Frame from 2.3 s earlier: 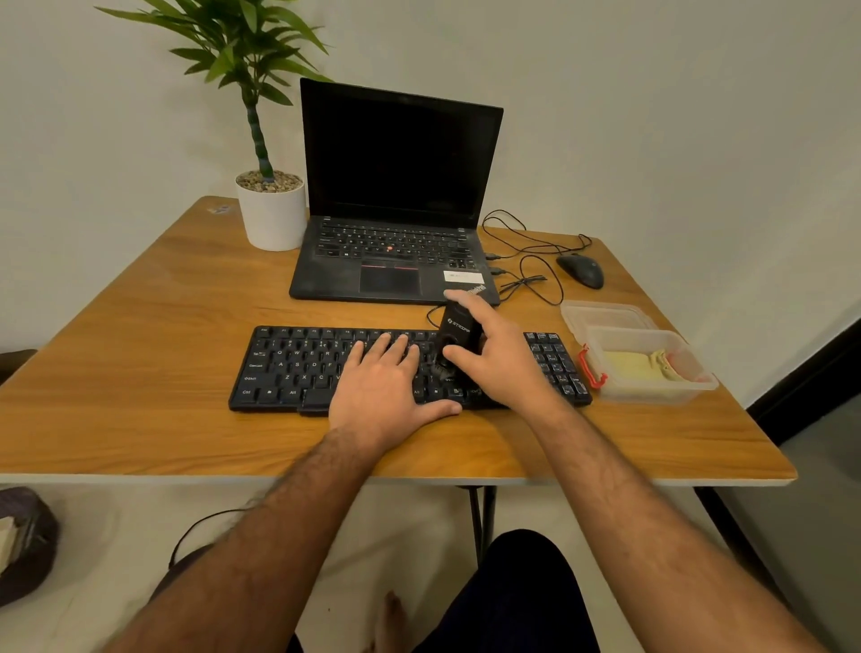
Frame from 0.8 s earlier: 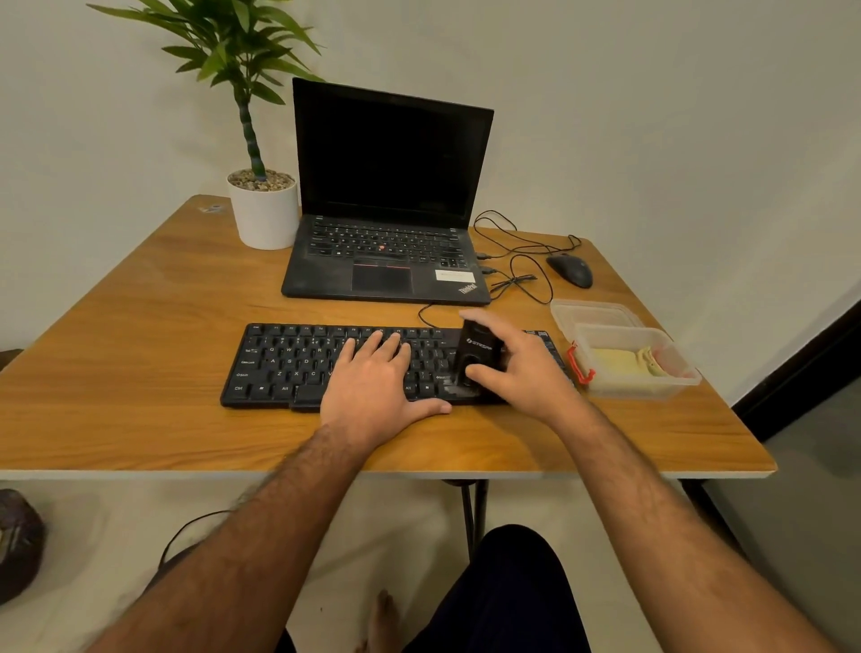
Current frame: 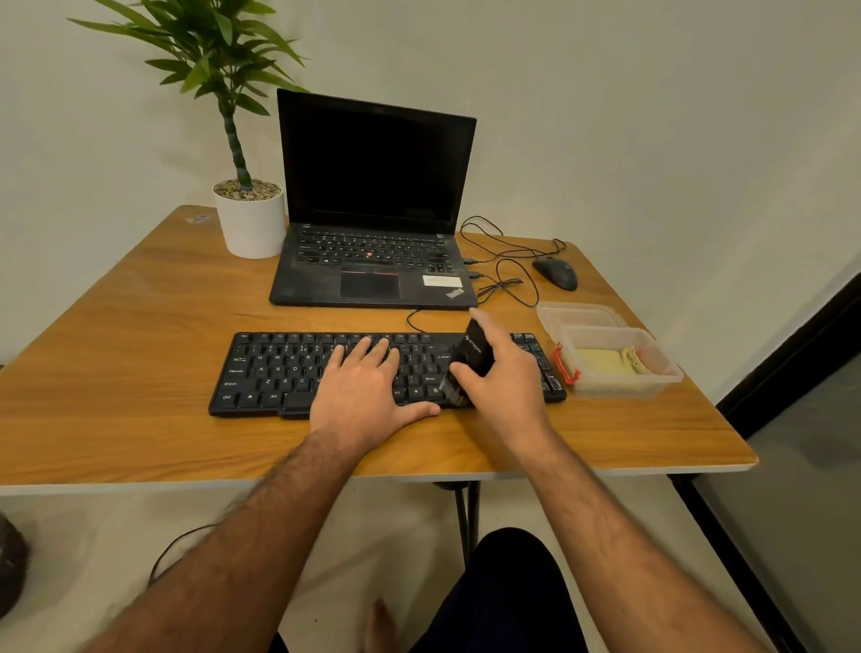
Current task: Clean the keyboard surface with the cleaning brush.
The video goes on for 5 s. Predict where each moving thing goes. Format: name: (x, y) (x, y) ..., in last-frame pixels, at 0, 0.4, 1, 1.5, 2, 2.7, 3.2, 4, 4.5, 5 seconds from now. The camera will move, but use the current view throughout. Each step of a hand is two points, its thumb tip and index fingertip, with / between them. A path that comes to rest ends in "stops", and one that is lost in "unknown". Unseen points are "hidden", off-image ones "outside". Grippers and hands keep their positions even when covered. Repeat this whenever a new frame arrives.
black cleaning brush: (470, 355) (478, 358) (521, 336) (458, 321) (465, 313) (492, 316) (491, 333) (456, 314) (485, 302) (490, 302)
left hand: (440, 403)/(395, 341) (441, 401)/(395, 342) (450, 408)/(409, 338) (468, 397)/(430, 344) stops
right hand: (453, 363)/(475, 304) (461, 370)/(477, 310) (505, 340)/(536, 286) (450, 328)/(459, 275) (459, 317)/(458, 264) (481, 322)/(488, 269) (482, 339)/(488, 284) (445, 319)/(451, 266) (477, 309)/(480, 260) (480, 308)/(487, 258)

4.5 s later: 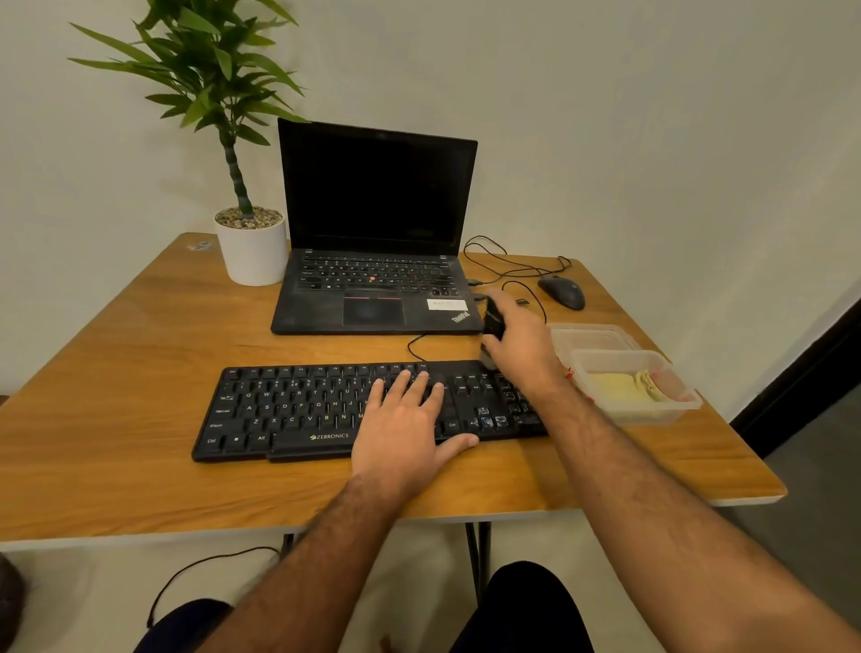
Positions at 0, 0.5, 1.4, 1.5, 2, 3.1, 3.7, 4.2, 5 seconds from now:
black cleaning brush: (492, 329) (497, 328) (496, 365) (502, 380) (509, 386) (492, 404) (511, 395) (518, 396) (503, 375)
right hand: (484, 335)/(486, 286) (487, 335)/(493, 284) (488, 369)/(497, 308) (490, 389)/(494, 328) (497, 393)/(506, 334) (482, 417)/(481, 353) (497, 409)/(500, 348) (506, 407)/(508, 346) (490, 385)/(494, 323)

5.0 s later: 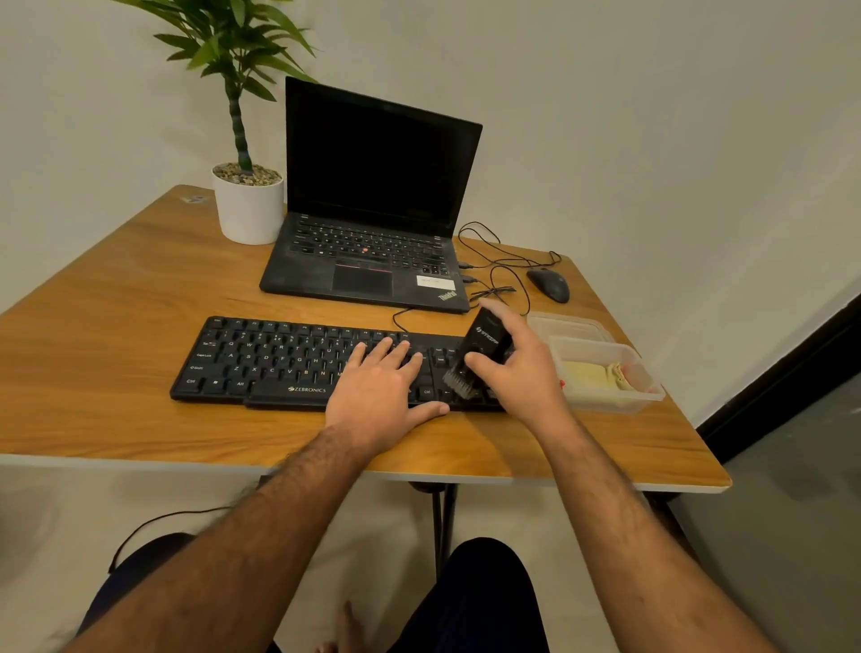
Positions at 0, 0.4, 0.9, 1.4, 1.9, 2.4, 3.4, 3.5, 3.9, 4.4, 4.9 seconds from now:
black cleaning brush: (480, 346) (482, 346) (552, 356) (491, 302) (502, 307) (499, 312) (508, 313) (502, 310) (512, 336) (513, 343) (507, 322)
black external keyboard: (357, 366) (357, 366) (341, 366) (328, 364) stops
left hand: (449, 400)/(420, 345) (450, 400)/(420, 345) (431, 399)/(404, 343) (474, 402)/(441, 342) stops
right hand: (467, 355)/(477, 296) (470, 351)/(484, 295) (539, 360)/(566, 308) (483, 305)/(504, 256) (501, 309)/(501, 265) (501, 315)/(498, 271) (506, 319)/(503, 273) (499, 314)/(503, 266) (506, 336)/(502, 287) (509, 345)/(515, 295) (502, 324)/(519, 276)

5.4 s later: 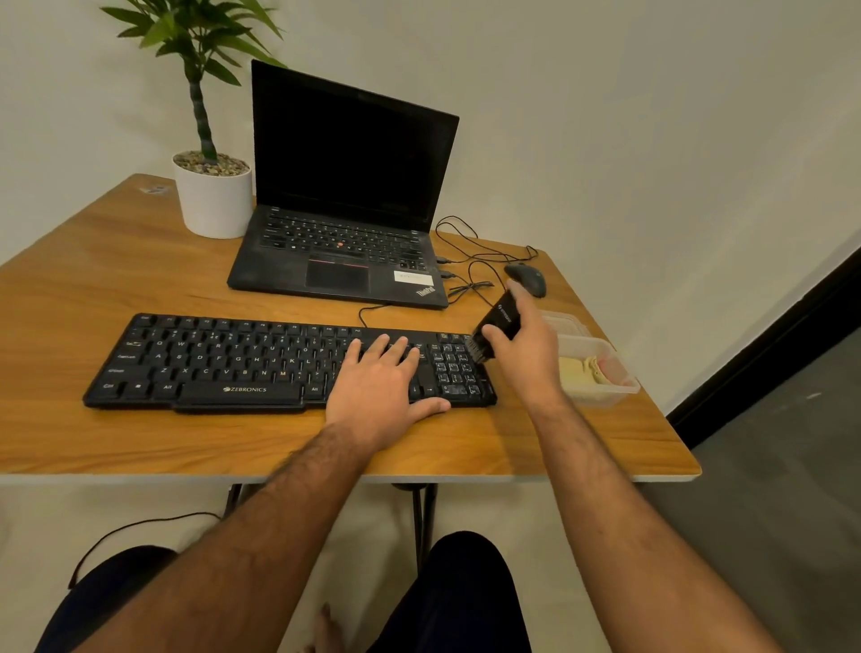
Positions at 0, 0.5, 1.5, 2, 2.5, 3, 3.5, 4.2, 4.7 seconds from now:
black cleaning brush: (496, 323) (508, 344) (503, 361) (478, 311) (470, 317) (484, 331) (489, 344) (453, 312) (459, 329)
right hand: (490, 326)/(514, 277) (498, 343)/(529, 297) (494, 361)/(520, 311) (477, 312)/(494, 265) (466, 324)/(479, 273) (479, 335)/(495, 284) (486, 345)/(499, 291) (449, 315)/(460, 265) (455, 336)/(449, 285)

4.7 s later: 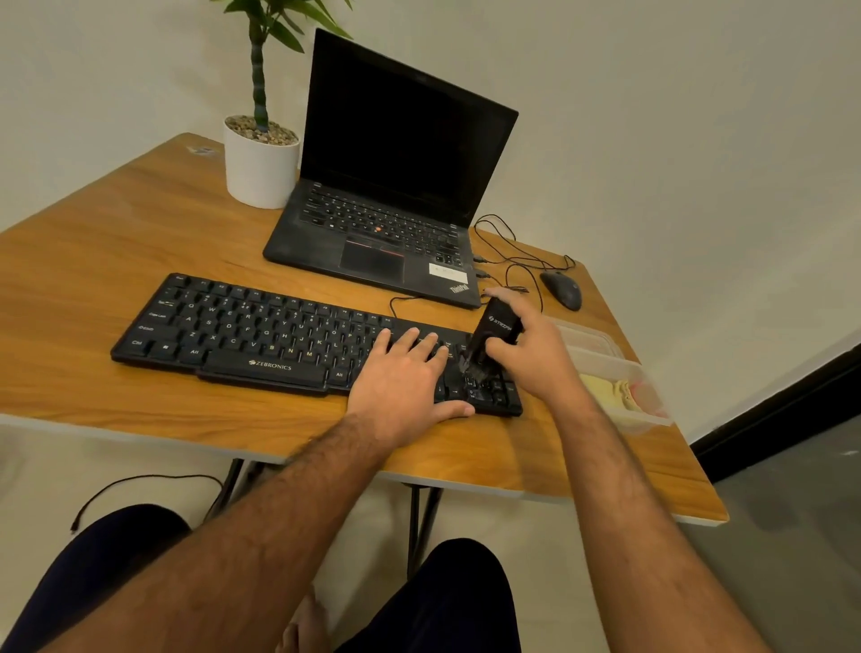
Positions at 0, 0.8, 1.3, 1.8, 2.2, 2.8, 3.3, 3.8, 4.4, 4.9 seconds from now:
black cleaning brush: (494, 333) (500, 340) (504, 330) (486, 348) (513, 344) (507, 353) (496, 354) (493, 358) (541, 341) (488, 334)
right hand: (489, 339)/(490, 286) (494, 350)/(493, 296) (497, 337)/(505, 284) (479, 358)/(482, 299) (505, 348)/(519, 293) (500, 355)/(515, 300) (490, 357)/(473, 301) (486, 358)/(466, 303) (532, 350)/(544, 290) (486, 334)/(500, 279)

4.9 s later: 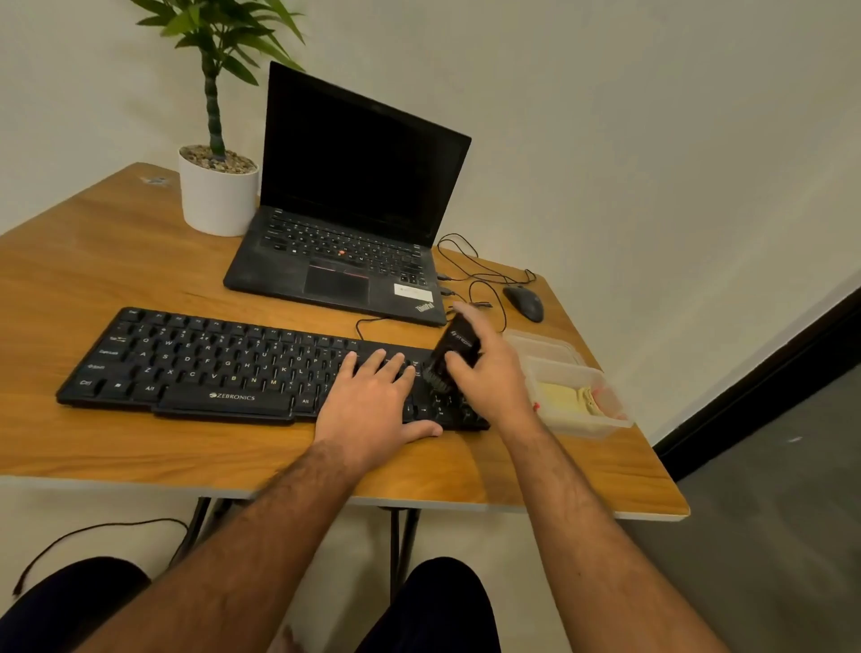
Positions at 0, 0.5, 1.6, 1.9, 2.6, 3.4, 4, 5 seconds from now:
black cleaning brush: (453, 350) (472, 331) (529, 396) (565, 374) (509, 430) (530, 427) (524, 430) (604, 469)
left hand: (443, 420)/(413, 357) (444, 419)/(414, 356) (460, 398)/(442, 373) (483, 360)/(489, 389) (497, 390)/(519, 387) (520, 382)/(532, 372) (514, 380)/(530, 377) (583, 505)/(577, 445)
right hand: (451, 351)/(461, 297) (470, 334)/(480, 287) (509, 398)/(556, 349) (551, 365)/(609, 364) (531, 402)/(509, 387) (550, 401)/(534, 373) (536, 419)/(525, 376) (624, 459)/(622, 462)

